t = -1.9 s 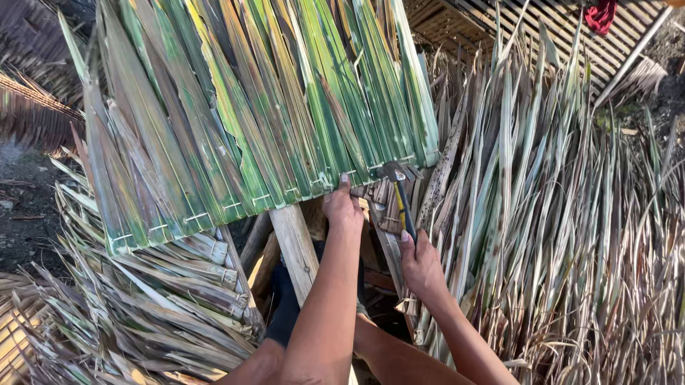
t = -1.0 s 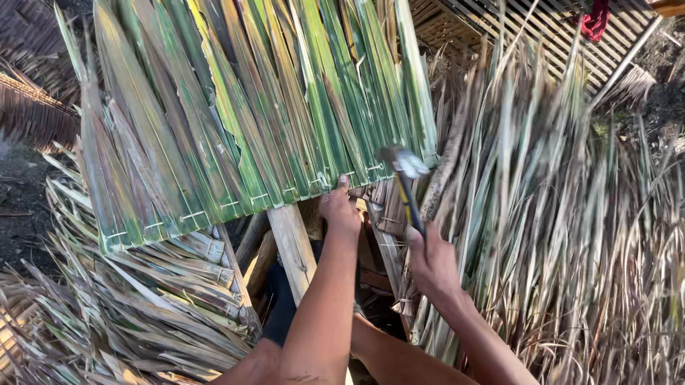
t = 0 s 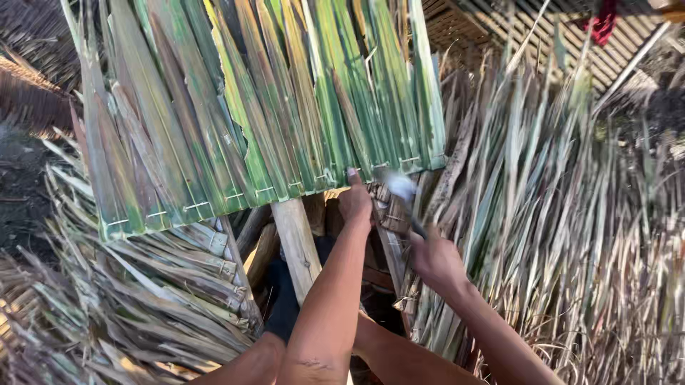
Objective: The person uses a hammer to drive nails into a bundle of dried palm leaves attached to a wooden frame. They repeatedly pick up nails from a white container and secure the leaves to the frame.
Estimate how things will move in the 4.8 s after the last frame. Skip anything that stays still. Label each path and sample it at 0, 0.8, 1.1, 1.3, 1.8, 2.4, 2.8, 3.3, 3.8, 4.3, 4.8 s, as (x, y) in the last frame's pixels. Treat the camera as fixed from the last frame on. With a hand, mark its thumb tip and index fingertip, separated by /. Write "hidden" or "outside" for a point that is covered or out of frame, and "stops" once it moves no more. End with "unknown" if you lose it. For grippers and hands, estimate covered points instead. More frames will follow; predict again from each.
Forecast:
claw hammer with yellow and black handle: (407, 209) outside outside outside outside (207, 231) (221, 232) (187, 247) (207, 242) (223, 233) (209, 234)
stitched green palm leaf panel: (265, 107) (124, 209) (124, 209) (124, 209) (124, 209) (124, 209) (182, 140) (185, 148) (199, 141) (224, 128) (211, 136)
left hand: (353, 172)/(367, 195) outside outside outside outside (121, 225)/(118, 223) (204, 218)/(202, 212) (203, 219)/(199, 214) (205, 218)/(200, 211) (186, 198)/(192, 203) (176, 212)/(185, 225)
right hand: (421, 238)/(430, 237) outside outside outside outside (227, 264)/(251, 257) (242, 273)/(264, 262) (203, 294)/(238, 281) (228, 279)/(252, 266) (234, 257)/(262, 251) (223, 260)/(256, 254)

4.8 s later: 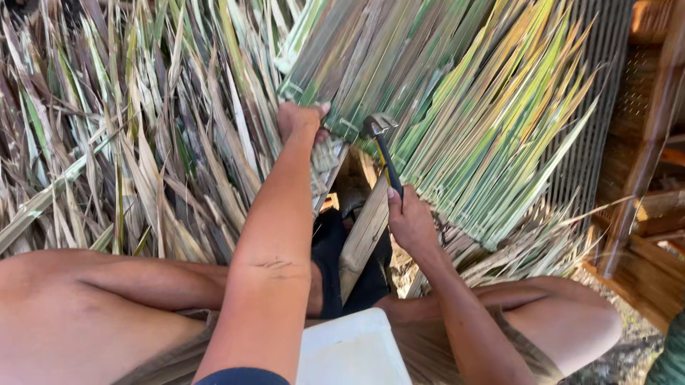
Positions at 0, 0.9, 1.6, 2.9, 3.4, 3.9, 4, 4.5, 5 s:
claw hammer with yellow and black handle: (387, 160) (367, 168) (368, 151) outside outside (517, 138) (473, 150) (449, 187) (449, 173)
stitched green palm leaf panel: (437, 107) (429, 106) (433, 88) (469, 205) (469, 205) (469, 205) hidden hidden hidden
stitched green palm leaf panel: hidden hidden hidden outside outside (436, 29) (429, 69) (452, 92) (440, 82)
left hand: (327, 108)/(317, 120) (322, 112)/(312, 122) (311, 106)/(307, 115) outside outside (364, 60)/(348, 53) (351, 89)/(337, 95) (392, 116)/(385, 111) (357, 337)/(374, 307)
right hand: (391, 187)/(401, 199) (378, 196)/(386, 205) (372, 184)/(383, 191) outside outside/(599, 327) (478, 165)/(476, 178) (448, 166)/(445, 166) (424, 175)/(429, 170) (417, 172)/(424, 171)

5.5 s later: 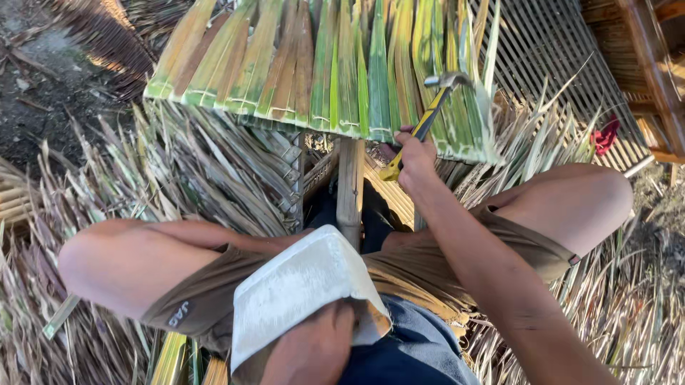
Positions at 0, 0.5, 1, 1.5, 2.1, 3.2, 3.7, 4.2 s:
claw hammer with yellow and black handle: (427, 120) (450, 121) (501, 154) (458, 178) (453, 197) (438, 187) (442, 173) (491, 181)
stitched green palm leaf panel: (326, 70) (386, 73) (377, 79) (367, 70) (358, 78) (333, 99) (340, 95) (343, 95)
left hand: (343, 329)/(340, 303) (415, 153)/(424, 142) (414, 161)/(415, 161) (424, 159)/(425, 154) (423, 166)/(424, 165) (387, 173)/(381, 171) (393, 165)/(384, 168) (397, 163)/(389, 166)
right hand: (398, 135)/(403, 132) (425, 146)/(430, 139) (503, 173)/(511, 178) (455, 203)/(461, 208) (450, 211)/(450, 221) (440, 206)/(437, 219) (452, 198)/(449, 207) (473, 198)/(464, 202)

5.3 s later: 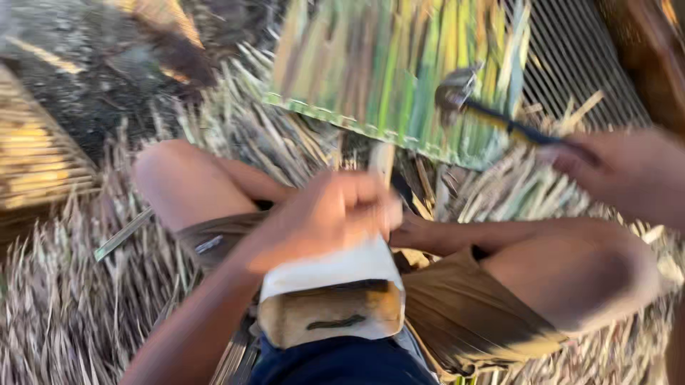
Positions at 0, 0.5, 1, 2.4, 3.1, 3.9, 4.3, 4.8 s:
claw hammer with yellow and black handle: (503, 121) (304, 203) (347, 149) (340, 130) (353, 136) (350, 141) (343, 129) (342, 134)
stitched green palm leaf panel: (396, 70) (396, 70) (396, 70) (380, 79) (376, 76) (375, 78) (376, 77) (384, 80)
left hand: (386, 216)/(386, 217) (313, 284)/(317, 266) (284, 282)/(280, 277) (331, 136)/(329, 133) (302, 134)/(290, 138) (304, 130)/(302, 142) (308, 133)/(302, 146) (311, 135)/(303, 146)
right hand: (541, 166)/(558, 183) (347, 257)/(369, 281) (361, 174)/(378, 191) (352, 146)/(366, 152) (363, 162)/(376, 172) (361, 159)/(376, 168) (342, 151)/(357, 158) (351, 148)/(368, 159)

